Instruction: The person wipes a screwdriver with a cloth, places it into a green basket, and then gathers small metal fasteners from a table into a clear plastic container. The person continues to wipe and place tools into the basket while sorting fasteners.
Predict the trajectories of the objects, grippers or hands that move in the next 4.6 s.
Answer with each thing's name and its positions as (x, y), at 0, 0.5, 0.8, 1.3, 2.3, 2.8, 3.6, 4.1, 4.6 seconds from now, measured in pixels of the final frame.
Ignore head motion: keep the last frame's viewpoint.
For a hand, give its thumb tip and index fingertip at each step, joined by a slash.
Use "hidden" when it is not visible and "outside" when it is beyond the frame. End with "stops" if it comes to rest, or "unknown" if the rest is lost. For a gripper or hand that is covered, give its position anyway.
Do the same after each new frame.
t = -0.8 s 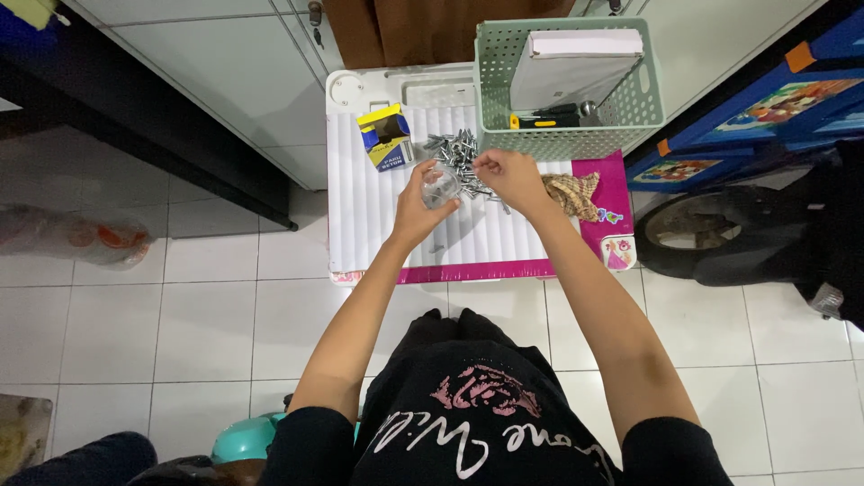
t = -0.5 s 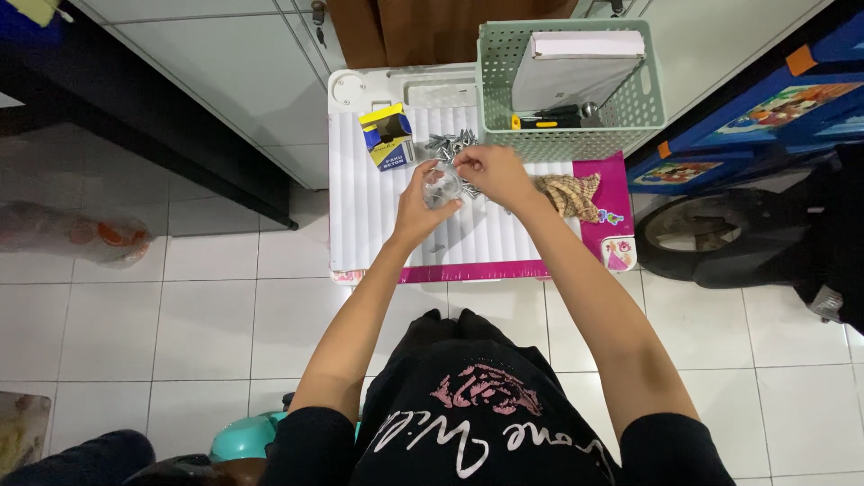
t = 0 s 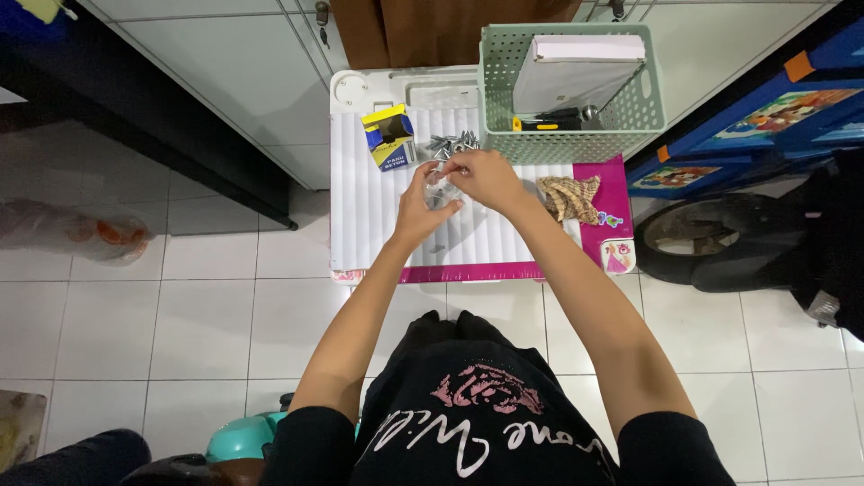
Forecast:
small metal fastener: hidden hidden hidden hidden (513, 177) (476, 169) hidden hidden hidden
right hand: (449, 177)/(444, 176) (483, 169)/(477, 163) (507, 175)/(504, 171) (510, 189)/(507, 181) (508, 181)/(510, 180) (476, 173)/(477, 171) (466, 169)/(460, 164) (489, 176)/(482, 168) (490, 177)/(478, 162)

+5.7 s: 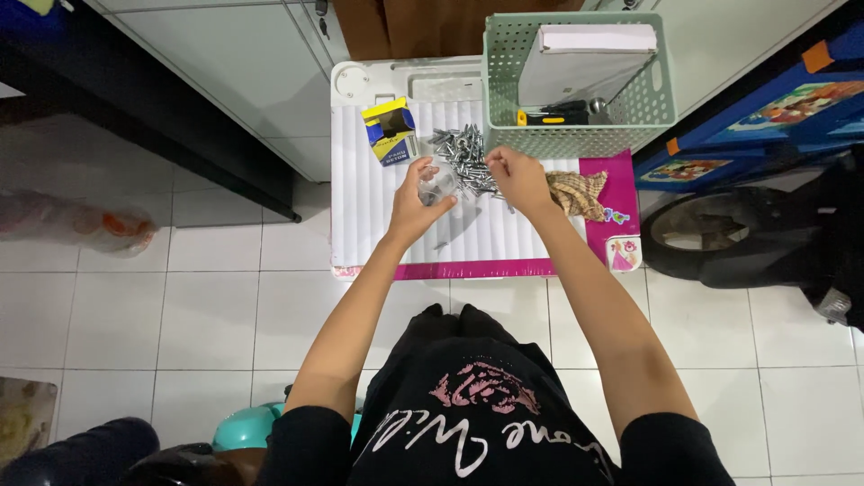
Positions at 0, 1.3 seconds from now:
small metal fastener: (490, 161) (456, 166)
right hand: (491, 166)/(489, 162) (463, 173)/(456, 166)

